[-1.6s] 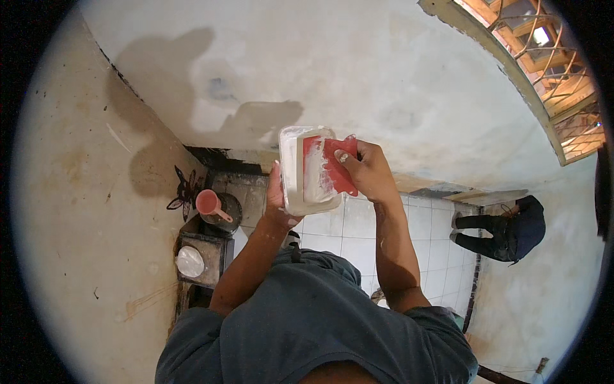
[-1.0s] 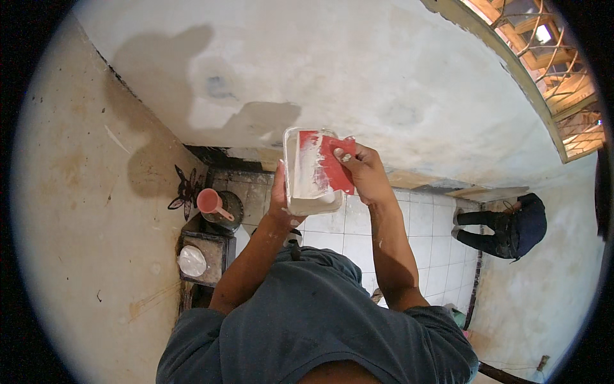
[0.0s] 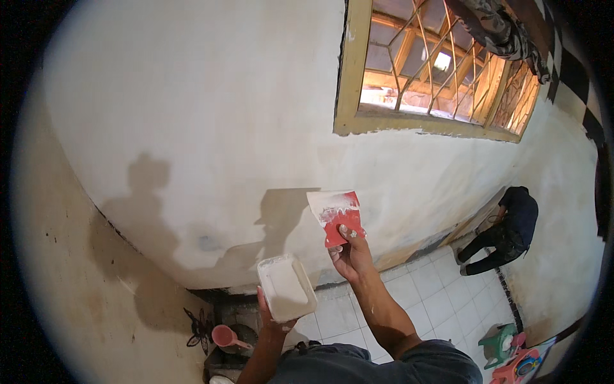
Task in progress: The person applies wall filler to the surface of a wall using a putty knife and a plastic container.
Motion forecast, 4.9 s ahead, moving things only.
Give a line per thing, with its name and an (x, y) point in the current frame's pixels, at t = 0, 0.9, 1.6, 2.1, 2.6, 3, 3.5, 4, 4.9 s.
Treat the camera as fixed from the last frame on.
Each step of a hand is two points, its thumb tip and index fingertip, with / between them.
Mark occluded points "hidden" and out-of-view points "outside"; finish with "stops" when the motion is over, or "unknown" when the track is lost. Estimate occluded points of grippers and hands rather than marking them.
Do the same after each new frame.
red plastic putty knife: (337, 215) (414, 177) (410, 163) (424, 151) (449, 160) (421, 152) (395, 161) (431, 186) (439, 172)
rectangular plastic container of filler: (287, 288) (280, 281) (321, 277) (338, 280) (335, 287) (326, 297) (319, 302) (340, 289) (330, 296)
left hand: (257, 287)/(281, 273) (254, 281)/(275, 268) (295, 284)/(311, 267) (338, 293)/(318, 276) (336, 298)/(325, 282) (307, 303)/(316, 283) (297, 316)/(303, 298) (315, 302)/(330, 278) (304, 310)/(320, 286)
right hand: (342, 224)/(341, 220) (412, 181)/(416, 179) (406, 177)/(411, 179) (421, 169)/(423, 168) (454, 166)/(455, 159) (417, 158)/(421, 152) (407, 164)/(405, 165) (434, 187)/(435, 188) (432, 175)/(434, 179)

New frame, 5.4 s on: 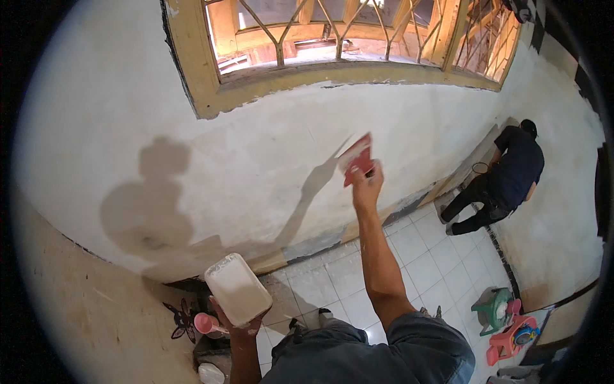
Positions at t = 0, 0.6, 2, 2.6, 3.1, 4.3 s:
red plastic putty knife: (357, 159) (301, 144) (369, 151) (301, 142) (354, 118) (376, 113)
rectangular plastic container of filler: (238, 290) (223, 294) (247, 294) (250, 293) (258, 300) (271, 282)
left hand: (229, 310)/(225, 287) (196, 306)/(215, 283) (218, 298)/(237, 281) (218, 301)/(233, 279) (230, 311)/(244, 288) (242, 292)/(259, 268)
right hand: (349, 171)/(353, 168) (300, 158)/(306, 144) (370, 164)/(373, 155) (305, 162)/(300, 149) (349, 135)/(350, 121) (372, 130)/(371, 122)

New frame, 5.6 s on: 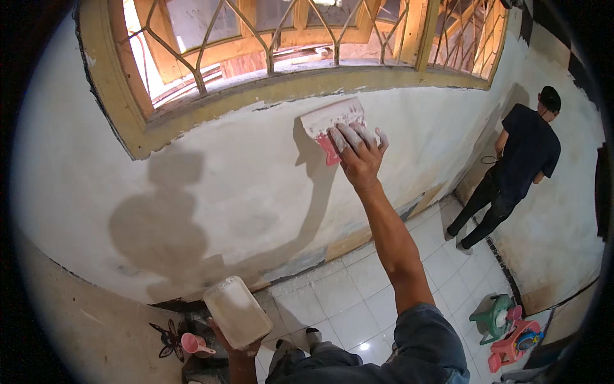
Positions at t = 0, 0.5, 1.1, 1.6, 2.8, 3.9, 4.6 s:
red plastic putty knife: (333, 125) (335, 203) (334, 252) (296, 263) (375, 144) (281, 248) (218, 306)
rectangular plastic container of filler: (237, 312) (243, 314) (256, 302) (265, 295) (231, 314) (219, 319) (214, 308)
left hand: (207, 324)/(225, 300) (211, 323)/(229, 304) (227, 309)/(246, 290) (234, 303)/(256, 285) (201, 325)/(218, 301) (192, 326)/(210, 308) (192, 308)/(209, 295)
right hand: (340, 143)/(334, 132) (345, 215)/(335, 207) (344, 255)/(340, 251) (308, 261)/(304, 254) (365, 154)/(370, 163) (285, 251)/(285, 242) (220, 299)/(222, 293)

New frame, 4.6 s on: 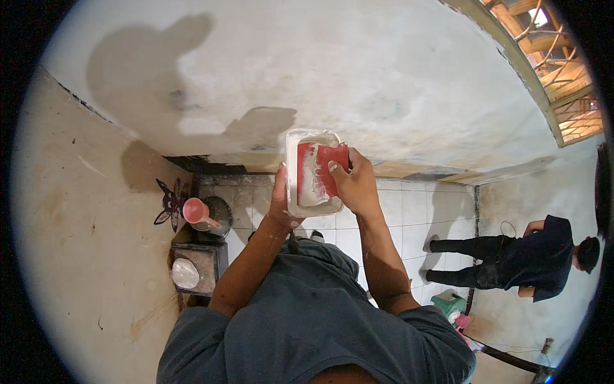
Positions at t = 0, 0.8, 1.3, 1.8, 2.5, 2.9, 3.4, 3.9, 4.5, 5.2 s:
red plastic putty knife: (320, 172) (333, 155) (359, 116) (372, 88) (411, 35) (385, 84) (387, 81) (408, 78) (400, 41) (390, 33)
rectangular plastic container of filler: (313, 173) (301, 165) (301, 154) (288, 161) (282, 160) (280, 165) (277, 165) (274, 168) (276, 170) (281, 165)
left hand: (280, 164)/(313, 155) (265, 157)/(297, 150) (264, 149)/(293, 138) (248, 159)/(276, 146) (242, 160)/(272, 145) (237, 166)/(268, 149) (236, 168)/(268, 152) (233, 171)/(262, 156) (236, 169)/(265, 152) (232, 170)/(271, 147)
right hand: (333, 164)/(333, 158) (350, 149)/(345, 149) (368, 126)/(365, 118) (376, 95)/(374, 91) (422, 29)/(417, 31) (398, 96)/(394, 90) (390, 82)/(391, 81) (410, 85)/(410, 79) (381, 58)/(390, 62) (378, 44)/(384, 47)

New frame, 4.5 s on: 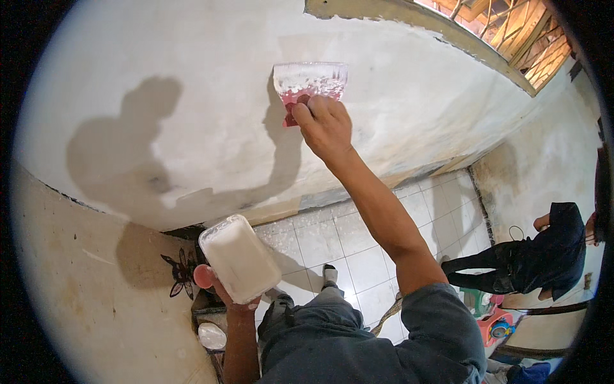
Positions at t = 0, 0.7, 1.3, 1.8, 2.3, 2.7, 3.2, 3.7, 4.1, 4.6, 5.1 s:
red plastic putty knife: (309, 87) (288, 90) (302, 111) (300, 90) (293, 168) (262, 246) (266, 251) (262, 246) (281, 212) (344, 103) (287, 128)
rectangular plastic container of filler: (240, 258) (237, 261) (241, 259) (240, 258) (248, 256) (248, 263) (260, 257) (262, 255) (250, 251) (244, 253) (229, 254)
left hand: (205, 269)/(227, 244) (199, 278)/(223, 249) (206, 274)/(226, 248) (211, 274)/(229, 248) (211, 266)/(236, 243) (217, 278)/(238, 246) (228, 256)/(257, 237) (229, 255)/(254, 235) (217, 256)/(241, 234) (210, 260)/(233, 235) (196, 265)/(214, 239)
right hand: (296, 117)/(304, 121) (279, 112)/(286, 113) (297, 140)/(300, 135) (294, 129)/(298, 122) (291, 183)/(287, 172) (269, 231)/(269, 231) (271, 242)/(267, 235) (269, 234)/(263, 230) (300, 221)/(295, 214) (305, 119)/(319, 126) (286, 155)/(284, 147)

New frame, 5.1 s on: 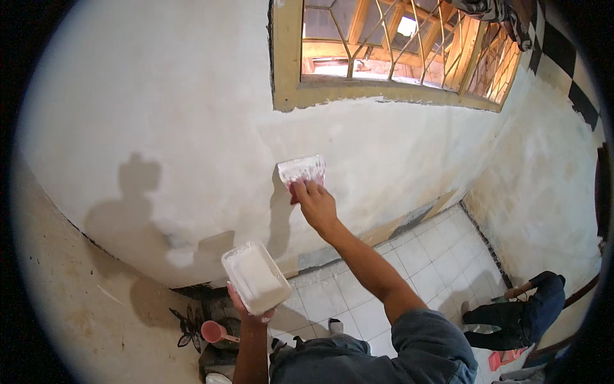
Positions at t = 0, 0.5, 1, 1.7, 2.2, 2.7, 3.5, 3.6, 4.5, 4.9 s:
red plastic putty knife: (301, 174) (339, 137) (299, 140) (281, 143) (273, 182) (297, 140) (305, 159) (308, 145) (287, 223) (330, 136)
rectangular plastic container of filler: (256, 277) (259, 278) (251, 282) (249, 282) (247, 283) (248, 282) (239, 287) stops
left hand: (226, 286)/(242, 265) (229, 285)/(248, 265) (221, 292)/(238, 272) (219, 291)/(236, 270) (218, 293)/(236, 271) (217, 293)/(234, 271) (211, 299)/(225, 279) (211, 298)/(225, 278) (210, 303)/(230, 282) (210, 305)/(229, 282)
right hand: (301, 194)/(300, 187) (330, 146)/(336, 147) (296, 164)/(298, 158) (276, 164)/(279, 157) (272, 203)/(273, 195) (284, 159)/(290, 156) (302, 172)/(309, 176) (307, 160)/(314, 164) (286, 235)/(284, 231) (318, 154)/(323, 159)

